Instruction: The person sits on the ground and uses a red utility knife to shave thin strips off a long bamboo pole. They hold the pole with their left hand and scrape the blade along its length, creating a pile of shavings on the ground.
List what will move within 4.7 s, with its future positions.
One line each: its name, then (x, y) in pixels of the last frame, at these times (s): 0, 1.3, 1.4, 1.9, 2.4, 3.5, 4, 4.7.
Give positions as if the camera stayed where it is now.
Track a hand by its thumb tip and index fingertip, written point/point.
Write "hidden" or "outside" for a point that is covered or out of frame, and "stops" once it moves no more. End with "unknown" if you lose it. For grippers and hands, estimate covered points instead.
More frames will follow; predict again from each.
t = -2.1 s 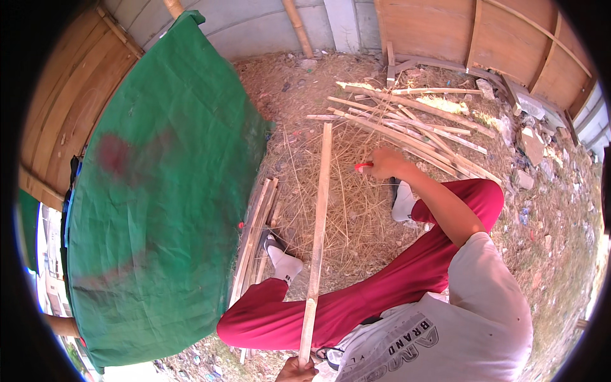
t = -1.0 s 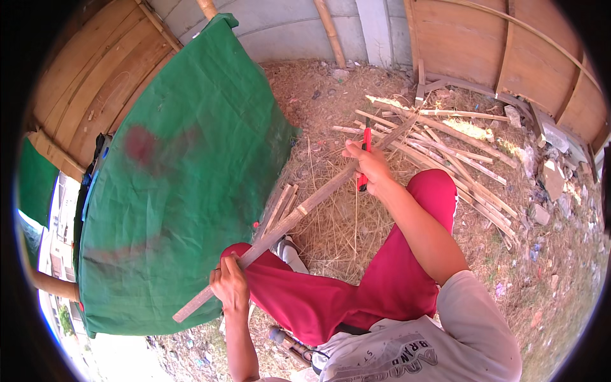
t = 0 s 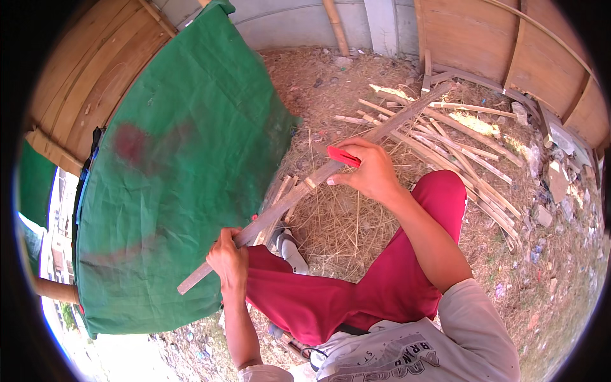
red utility knife: (345, 158) (320, 207) (320, 213) (320, 198) (355, 155) (360, 158) (366, 156) (367, 152)
long shaved bamboo strip: (313, 181) (311, 190) (312, 191) (312, 204) (310, 227) (275, 201) (226, 210) (240, 244)
left hand: (235, 241)/(234, 234) (316, 260)/(310, 272) (319, 257)/(310, 268) (324, 273)/(307, 278) (315, 309)/(297, 310) (264, 301)/(255, 305) (193, 285)/(187, 281) (207, 302)/(202, 299)
right hand: (333, 180)/(339, 153) (321, 211)/(327, 204) (321, 218)/(326, 209) (321, 206)/(327, 196) (348, 153)/(356, 160) (352, 156)/(356, 162) (359, 157)/(360, 159) (366, 157)/(364, 160)

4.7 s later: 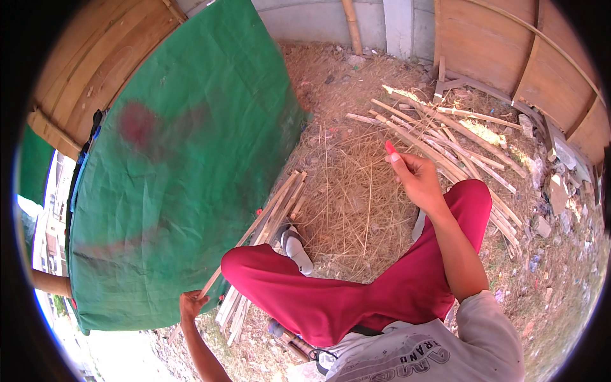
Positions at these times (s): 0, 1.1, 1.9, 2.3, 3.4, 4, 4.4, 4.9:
red utility knife: (393, 152) (416, 137) (382, 313) (394, 311) stops
long shaved bamboo strip: (243, 239) (269, 224) stops
left hand: (206, 298)/(201, 294) (316, 306)/(283, 290) (233, 238)/(234, 235) (222, 251)/(225, 246) (223, 263)/(226, 256) (219, 266)/(222, 258) (215, 267)/(219, 259) (215, 262)/(220, 255)
right hand: (392, 157)/(387, 160) (414, 143)/(405, 142) (391, 316)/(394, 301) (417, 270)/(416, 258) (474, 175)/(460, 183) (474, 203)/(478, 205) (486, 216)/(494, 208) (482, 208)/(488, 201)

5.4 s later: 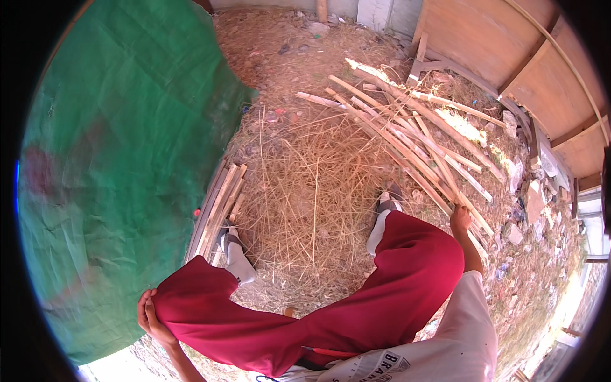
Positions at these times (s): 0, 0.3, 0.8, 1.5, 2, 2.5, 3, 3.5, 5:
bamboo strip with a dark patch: (428, 162) (427, 162) (437, 165) (479, 140) (357, 146) (329, 137) (311, 156) (318, 166) (319, 173)
left hand: (146, 300)/(149, 290) (146, 300)/(149, 290) (148, 300)/(151, 290) (172, 279)/(161, 265) (167, 224)/(142, 207) (149, 231)/(133, 222) (163, 228)/(134, 218) (159, 236)/(157, 229) (131, 245)/(130, 246)
right hand: (456, 210)/(457, 208) (459, 208)/(460, 204) (479, 198)/(482, 193) (549, 182)/(555, 174) (467, 154)/(473, 148) (458, 145)/(465, 135) (445, 145)/(451, 137) (455, 152)/(461, 145) (457, 151)/(459, 144)

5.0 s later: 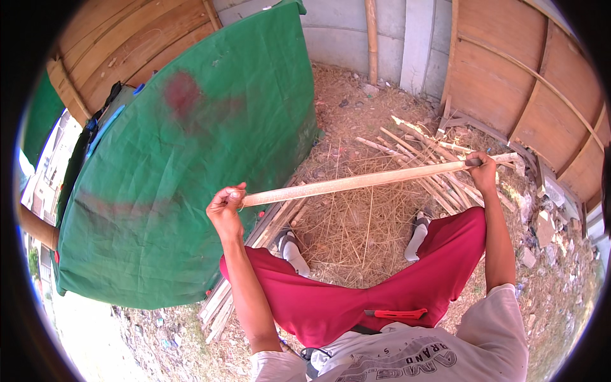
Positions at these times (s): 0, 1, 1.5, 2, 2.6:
bamboo strip with a dark patch: (382, 178) (399, 182) (393, 157) (389, 168) (388, 146)
left hand: (238, 189)/(237, 189) (223, 193)/(221, 191) (291, 197)/(279, 182) (271, 179)/(276, 184) (269, 197)/(242, 187)

